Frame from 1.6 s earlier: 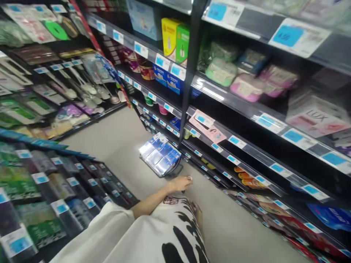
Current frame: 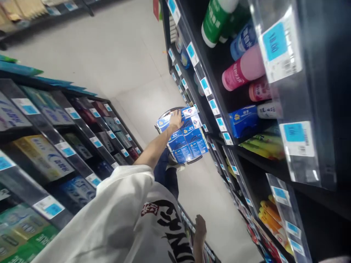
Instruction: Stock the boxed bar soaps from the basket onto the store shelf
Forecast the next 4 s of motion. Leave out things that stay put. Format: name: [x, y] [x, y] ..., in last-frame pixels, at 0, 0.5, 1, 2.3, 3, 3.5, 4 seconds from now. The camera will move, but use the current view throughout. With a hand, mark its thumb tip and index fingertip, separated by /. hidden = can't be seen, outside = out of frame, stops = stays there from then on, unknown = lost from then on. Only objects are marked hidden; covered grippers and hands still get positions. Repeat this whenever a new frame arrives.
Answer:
white boxed bar soap: [179, 115] [185, 118] [180, 215] outside outside outside outside
left hand: [183, 123]/[181, 111] [183, 125]/[178, 119] [175, 188]/[177, 181] [196, 238]/[217, 237] outside outside [203, 260]/outside

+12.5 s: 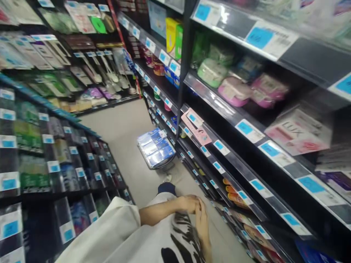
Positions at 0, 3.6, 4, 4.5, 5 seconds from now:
white boxed bar soap: [163, 134] [152, 137] [135, 116] [120, 130] [120, 137]
left hand: [196, 212]/[199, 212] [125, 164]/[125, 166] [128, 139]/[129, 134] [123, 135]/[130, 136] [124, 133]/[131, 138]
right hand: [195, 205]/[195, 197] [155, 143]/[157, 148] [136, 124]/[141, 124] [134, 133]/[137, 137] [128, 144]/[128, 149]

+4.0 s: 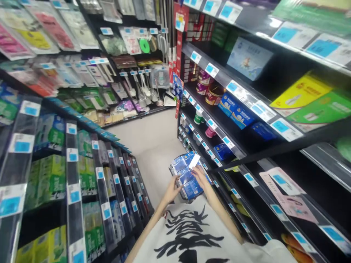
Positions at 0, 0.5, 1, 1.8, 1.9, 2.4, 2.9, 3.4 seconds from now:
white boxed bar soap: [194, 161] [188, 188] [195, 205] outside outside outside outside outside
left hand: [183, 185]/[181, 176] [184, 187]/[186, 183] [189, 188]/[191, 189] outside/[246, 257] outside outside outside outside
right hand: [193, 168]/[194, 166] [196, 186]/[194, 185] [198, 209]/[193, 209] outside outside outside outside outside

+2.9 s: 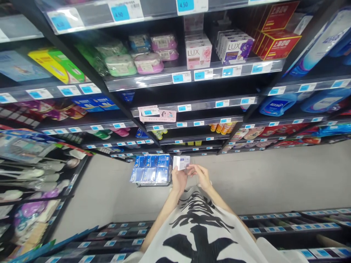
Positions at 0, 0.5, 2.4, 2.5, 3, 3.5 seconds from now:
white boxed bar soap: [182, 163] [178, 164] [180, 173] [184, 170] [187, 167] [188, 167]
left hand: [177, 165]/[187, 159] [170, 166]/[183, 160] [190, 182]/[159, 167] [192, 180]/[173, 170] [193, 175]/[178, 157] [192, 175]/[180, 158]
right hand: [195, 166]/[189, 167] [196, 167]/[193, 169] [199, 171]/[195, 169] [201, 170]/[194, 164] [195, 168]/[189, 168] [196, 167]/[190, 169]

